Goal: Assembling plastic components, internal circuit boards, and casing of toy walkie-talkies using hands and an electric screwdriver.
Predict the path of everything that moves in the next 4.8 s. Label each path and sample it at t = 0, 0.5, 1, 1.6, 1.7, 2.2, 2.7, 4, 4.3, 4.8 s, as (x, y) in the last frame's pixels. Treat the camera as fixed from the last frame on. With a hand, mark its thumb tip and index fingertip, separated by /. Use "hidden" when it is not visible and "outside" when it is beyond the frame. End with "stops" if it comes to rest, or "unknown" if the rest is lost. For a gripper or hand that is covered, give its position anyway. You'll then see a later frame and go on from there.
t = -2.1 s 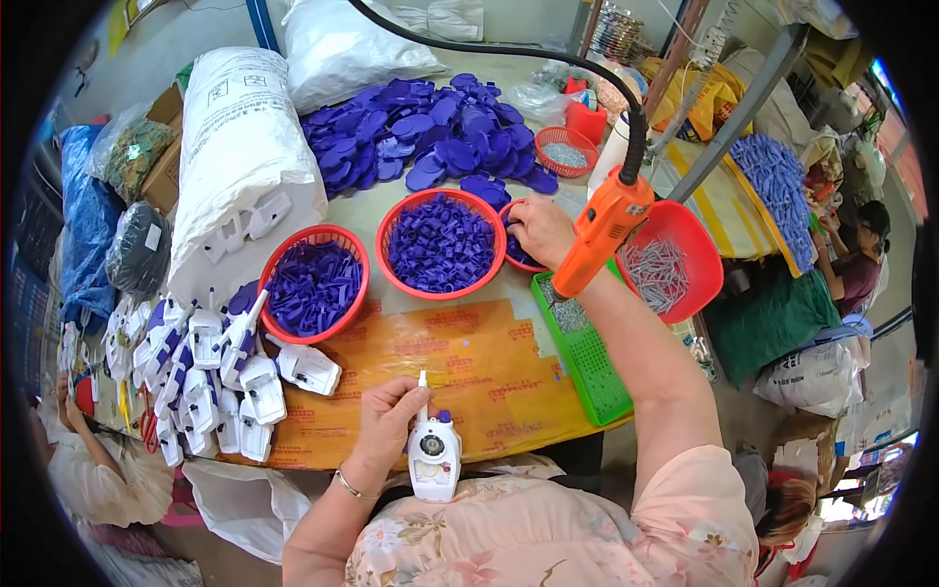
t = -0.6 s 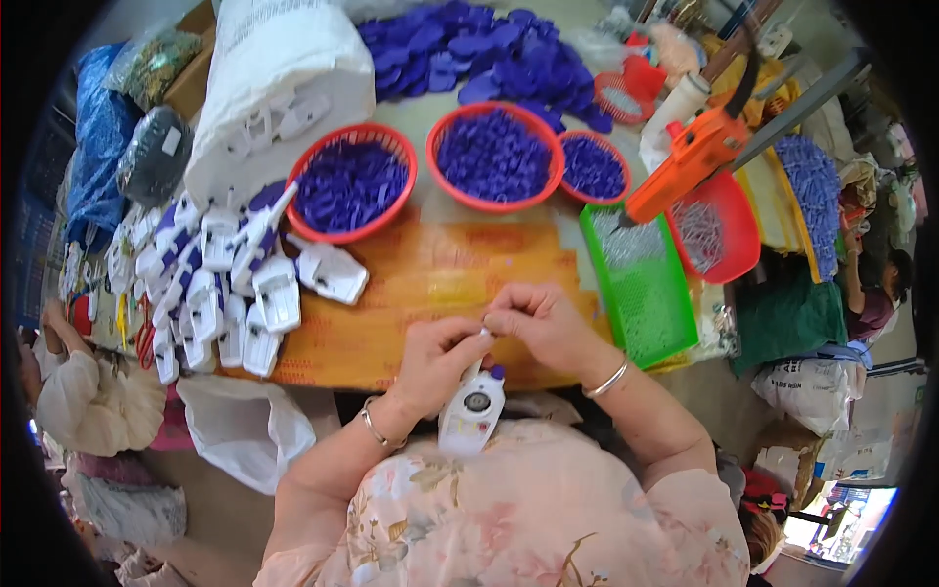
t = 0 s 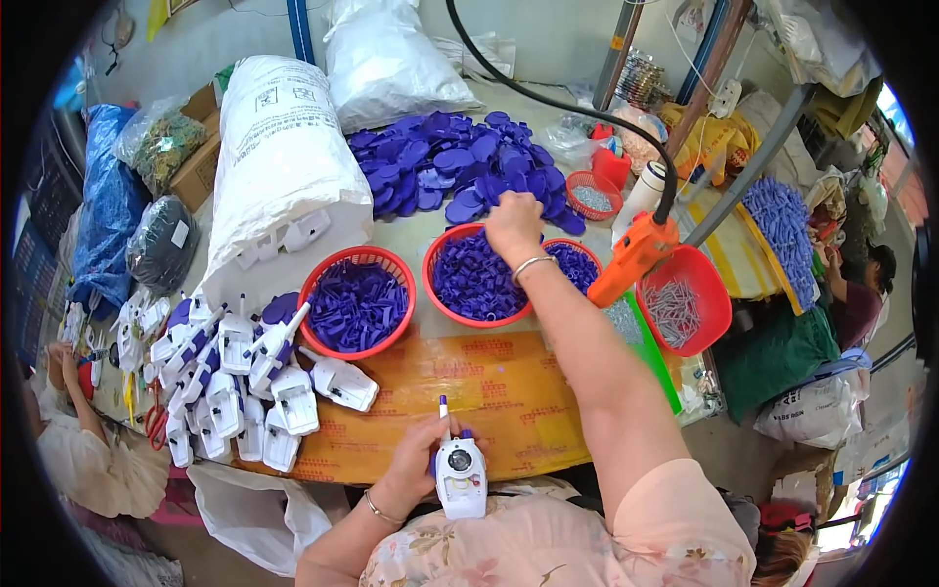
white toy walkie-talkie body: (461, 473) (463, 468) (419, 432) (451, 455) (455, 454) (445, 424) (440, 415) (497, 400) (487, 409) (253, 355)
small purple antenna cap: (443, 399) (452, 398) (367, 360) (404, 375) (408, 370) (395, 370) (368, 353) (547, 323) (542, 327) (283, 257)
purple oval cover: hidden hidden (475, 362) (449, 426) (451, 421) (463, 423) (447, 417) (500, 405) (495, 410) (261, 359)
left hand: (445, 420)/(457, 433) (458, 426)/(465, 427) (407, 394)/(404, 373) (439, 402)/(449, 389) (434, 396)/(451, 389) (411, 386)/(435, 375) (433, 397)/(417, 351) (491, 441)/(483, 422) (486, 446)/(478, 422) (265, 387)/(245, 359)
right hand: (498, 209)/(505, 204) (537, 224)/(538, 221) (482, 331)/(473, 329) (457, 452)/(438, 402) (457, 446)/(443, 391) (463, 444)/(467, 394) (470, 429)/(470, 392) (523, 384)/(503, 372) (508, 397)/(492, 373) (501, 398)/(496, 386)

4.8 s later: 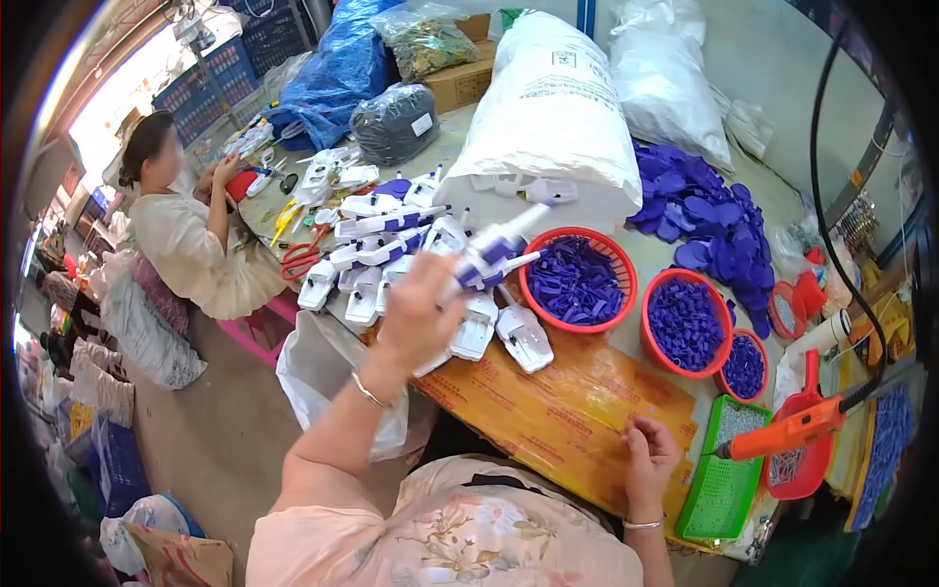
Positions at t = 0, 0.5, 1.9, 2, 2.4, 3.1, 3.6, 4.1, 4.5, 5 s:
white toy walkie-talkie body: (472, 264) (399, 223) hidden hidden hidden hidden hidden hidden hidden hidden
white front frame with speaker: hidden hidden hidden hidden hidden hidden hidden (536, 227) (675, 321) (600, 401)
small green circuit board: hidden hidden hidden hidden hidden hidden hidden hidden (682, 391) (629, 442)
white casing with attached frame: hidden hidden hidden (541, 169) (567, 181) (573, 236) (596, 289) (592, 269) stops
left hand: (460, 297)/(462, 262) (484, 262)/(487, 222) (542, 167)/(514, 149) (549, 190)/(520, 157) (545, 204)/(538, 187) (533, 235)/(548, 226) (559, 274)/(569, 273) (615, 168)/(612, 161) (710, 275)/(714, 276) (622, 362)/(622, 365)
right hand: (633, 430)/(635, 418) (620, 436)/(620, 432) (607, 439)/(611, 436) (609, 440)/(613, 437) (608, 439)/(612, 435) (606, 436)/(611, 430) (607, 432)/(612, 425) (608, 429)/(613, 422) (645, 425)/(663, 392) (652, 452)/(657, 439)

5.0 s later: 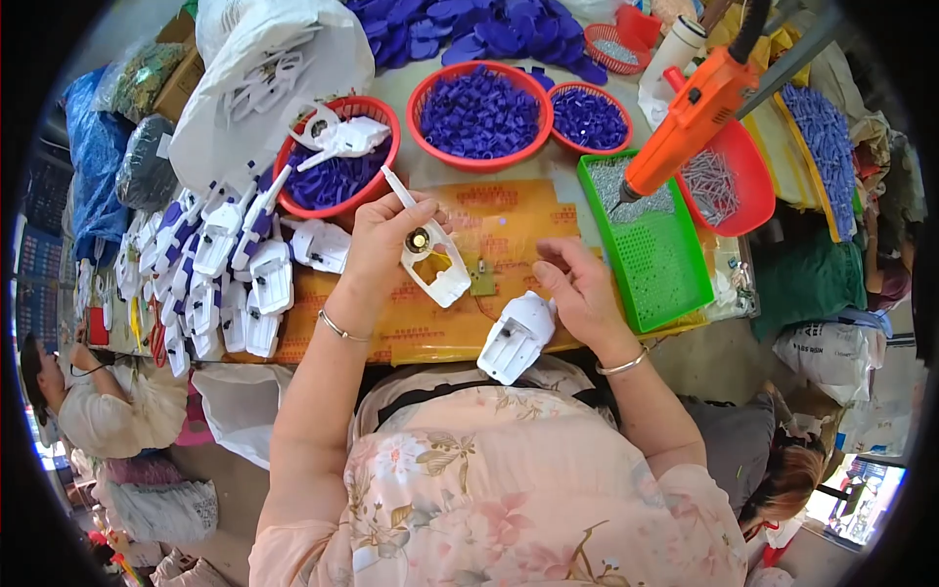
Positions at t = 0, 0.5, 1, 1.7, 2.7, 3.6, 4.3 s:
white back casing with antenna: (516, 336) (515, 342) (456, 308) (392, 320) (451, 326) (457, 317) (470, 322)
white front frame with speaker: (430, 257) (438, 273) (420, 270) (420, 270) (507, 342) (517, 318) (517, 318)
small green circuit board: (483, 282) (483, 282) (483, 282) (472, 324) (475, 310) (491, 283) (496, 287)
left hand: (429, 202)/(434, 204) (429, 253)/(416, 221) (467, 337)/(465, 291) (404, 316)/(414, 292) (472, 325)/(482, 292) (465, 294)/(478, 286) (471, 319)/(486, 278)
right hand: (539, 270)/(539, 251) (564, 329)/(536, 299) (505, 299)/(478, 271) (497, 316)/(484, 310) (486, 291)/(472, 272) (507, 275)/(503, 273) (514, 272)/(514, 268)

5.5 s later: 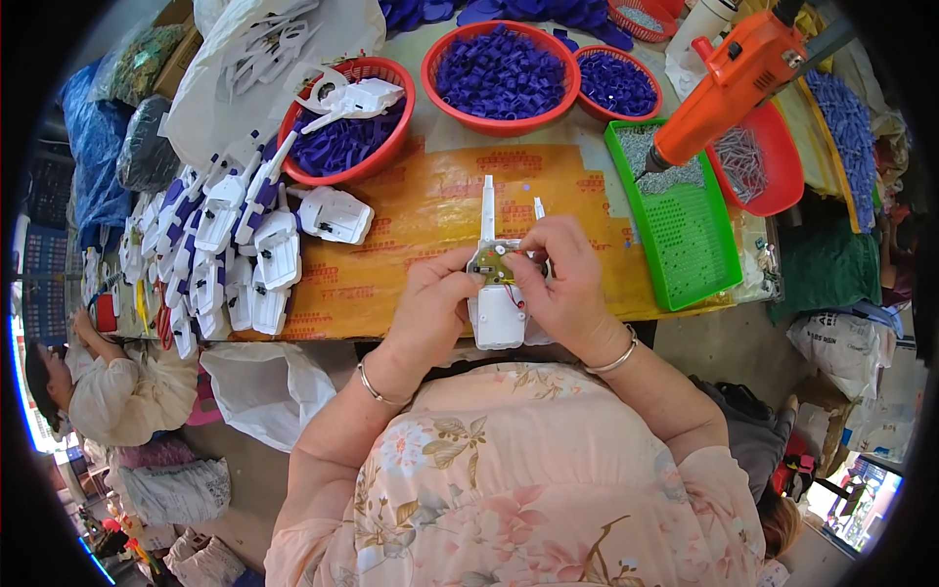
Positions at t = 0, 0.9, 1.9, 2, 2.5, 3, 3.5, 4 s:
orange electric screwdriver: (731, 85) (731, 85) (763, 186) (760, 190) (750, 198) (747, 206) (745, 197) (779, 224)
left hand: (475, 283)/(502, 251) (493, 267)/(510, 251) (488, 259)/(503, 247) (487, 259)/(502, 246) (488, 258)/(503, 246) (486, 258)/(501, 246) (481, 259)/(496, 245) (497, 256)/(511, 245)
right hand: (514, 258)/(528, 251) (736, 119)/(772, 81) (713, 190)/(726, 186) (713, 190)/(725, 189) (701, 189)/(719, 191) (696, 198)/(713, 195) (689, 197)/(709, 195) (696, 229)/(704, 212)

